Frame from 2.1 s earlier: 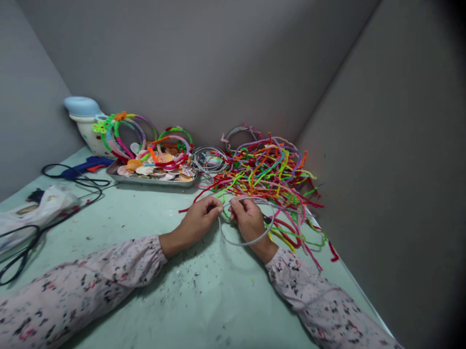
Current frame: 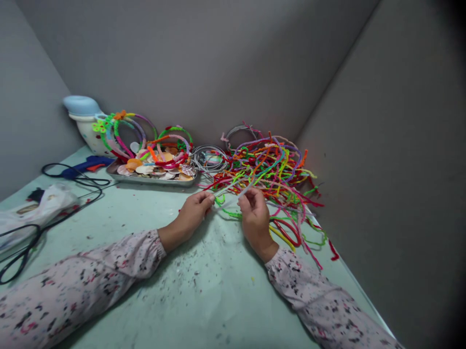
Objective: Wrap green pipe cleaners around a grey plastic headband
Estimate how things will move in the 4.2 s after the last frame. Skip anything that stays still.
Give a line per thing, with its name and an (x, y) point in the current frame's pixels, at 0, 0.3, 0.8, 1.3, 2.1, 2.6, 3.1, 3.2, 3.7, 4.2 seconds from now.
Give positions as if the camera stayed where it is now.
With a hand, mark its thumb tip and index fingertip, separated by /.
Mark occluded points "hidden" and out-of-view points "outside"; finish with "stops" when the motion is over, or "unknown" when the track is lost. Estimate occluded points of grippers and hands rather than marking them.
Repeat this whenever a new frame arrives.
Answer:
grey plastic headband: (245, 191) (227, 176) (235, 176) (255, 213) (244, 171) (243, 176) (244, 178) (244, 179) (246, 184) (246, 179)
green pipe cleaner: (237, 215) (251, 198) (259, 199) (262, 240) (268, 233) (266, 201) (263, 190) (263, 190) (262, 193) (261, 196)
left hand: (217, 196)/(214, 205) (212, 193)/(207, 204) (224, 202)/(218, 209) (225, 210)/(226, 206) (220, 211)/(222, 205) (223, 208)/(220, 205) (224, 207)/(218, 206) (224, 207)/(218, 206) (223, 208)/(216, 207) (224, 204)/(219, 205)
right hand: (242, 196)/(244, 192) (216, 221)/(215, 227) (235, 197)/(233, 193) (240, 193)/(239, 195) (237, 196)/(236, 195) (238, 196)/(236, 194) (237, 199)/(235, 194) (237, 198)/(235, 195) (235, 198)/(233, 199) (236, 196)/(235, 201)

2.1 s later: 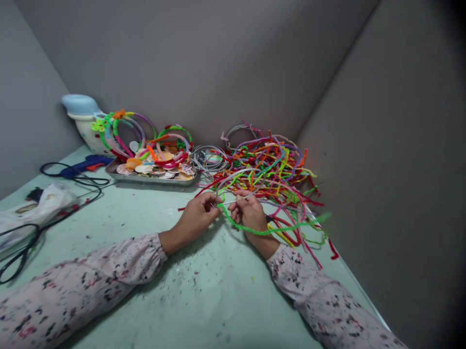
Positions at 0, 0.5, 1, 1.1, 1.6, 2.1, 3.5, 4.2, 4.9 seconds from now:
grey plastic headband: (244, 171) (243, 175) (244, 178) (244, 179) (246, 184) (246, 178) (239, 180) (234, 176) (245, 178)
green pipe cleaner: (268, 232) (266, 200) (262, 189) (262, 189) (262, 192) (261, 195) (258, 197) (258, 198) (258, 193)
left hand: (220, 211)/(222, 205) (223, 208)/(220, 204) (224, 207)/(218, 205) (224, 207)/(218, 205) (223, 207)/(216, 207) (224, 203)/(219, 205) (221, 201)/(216, 211) (221, 200)/(216, 213) (221, 205)/(218, 211)

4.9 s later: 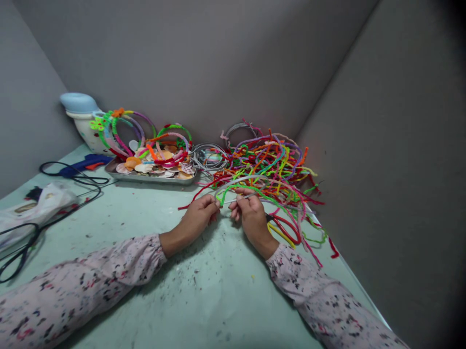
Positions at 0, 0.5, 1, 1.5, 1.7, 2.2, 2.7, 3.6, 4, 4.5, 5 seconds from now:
grey plastic headband: (245, 177) (240, 171) (241, 171) (248, 176) (248, 180) (241, 174) (238, 168) (254, 218) (251, 231) (244, 218) (243, 219)
green pipe cleaner: (258, 192) (258, 192) (259, 194) (258, 191) (258, 189) (252, 193) (245, 175) stops
right hand: (239, 194)/(237, 192) (239, 195)/(238, 193) (237, 199)/(231, 195) (237, 198)/(233, 187) (238, 198)/(234, 186) (235, 202)/(233, 181) (239, 197)/(236, 187) (237, 194)/(235, 195) (232, 197)/(229, 199) stops

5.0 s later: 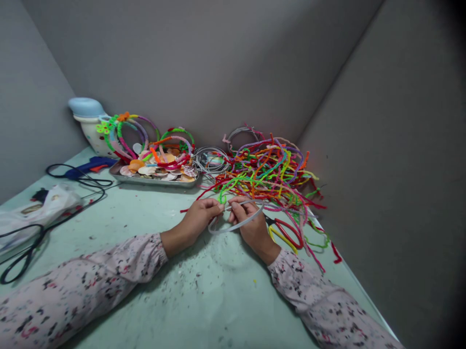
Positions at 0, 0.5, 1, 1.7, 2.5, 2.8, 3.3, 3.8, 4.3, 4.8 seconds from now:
grey plastic headband: (245, 222) (243, 217) (245, 199) (248, 200) (248, 195) (249, 197) (244, 197) (256, 227) (250, 219) (253, 231)
green pipe cleaner: (244, 178) (243, 177) (243, 176) (244, 179) (243, 180) (244, 181) (244, 181) (244, 182) (244, 185) (238, 192)
left hand: (227, 207)/(220, 214) (227, 206)/(221, 214) (222, 207)/(222, 204) stops
right hand: (234, 204)/(230, 203) (233, 202)/(230, 202) (238, 198)/(234, 202) (236, 198)/(233, 201) (238, 198)/(235, 199) (242, 195)/(238, 202) stops

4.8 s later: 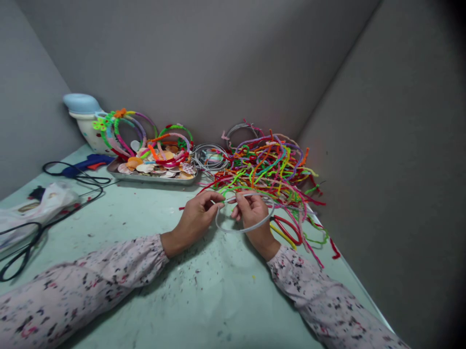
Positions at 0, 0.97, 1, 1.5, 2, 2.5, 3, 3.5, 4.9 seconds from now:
grey plastic headband: (252, 228) (252, 229) (252, 229) (252, 225) (251, 220) (251, 220) (249, 214) (217, 173) (246, 191)
green pipe cleaner: (237, 189) (230, 208) (230, 208) (230, 209) (230, 213) (231, 216) (231, 216) (247, 197) (264, 224)
left hand: (222, 204)/(224, 200) (222, 206)/(224, 204) (222, 206)/(224, 204) (223, 206)/(222, 204) (222, 208)/(224, 209) (222, 208)/(224, 211) (222, 206)/(222, 209) (215, 194)/(212, 199) (224, 212)/(229, 208)
right hand: (239, 194)/(238, 198) (239, 195)/(238, 197) (239, 195)/(238, 198) (238, 193)/(236, 198) (237, 195)/(235, 199) (237, 195)/(235, 199) (236, 195)/(237, 193) (222, 210)/(219, 214) (239, 193)/(239, 201)

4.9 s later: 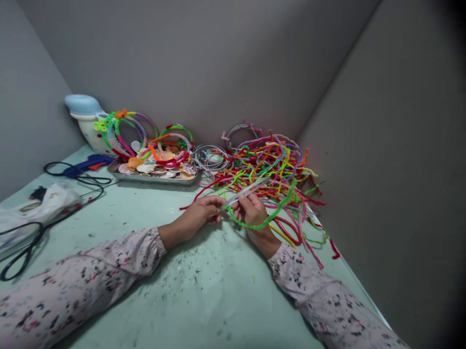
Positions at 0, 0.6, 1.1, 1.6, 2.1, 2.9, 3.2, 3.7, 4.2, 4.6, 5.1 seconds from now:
grey plastic headband: (246, 191) (241, 194) (240, 197) (242, 205) (240, 202) (251, 201) (255, 216) (248, 200) (244, 198) (243, 206) (241, 213)
green pipe cleaner: (264, 224) (267, 224) (263, 215) (267, 216) (259, 205) (265, 213) (268, 215) (261, 201) (259, 195) (253, 198) (252, 197)
left hand: (224, 212)/(229, 208) (229, 208)/(227, 215) (230, 207)/(228, 218) (228, 209)/(225, 218) (228, 208)/(227, 218) (224, 211)/(224, 204) (221, 209)/(223, 204) (220, 205)/(221, 201) (220, 203)/(220, 200) stops
right hand: (239, 193)/(239, 200) (234, 196)/(234, 200) (234, 197)/(234, 202) (235, 198)/(235, 206) (234, 197)/(233, 205) (236, 194)/(236, 197) (236, 195)/(235, 197) (233, 196)/(231, 201) (232, 199)/(229, 205) (231, 199)/(229, 208) (231, 197)/(226, 199)

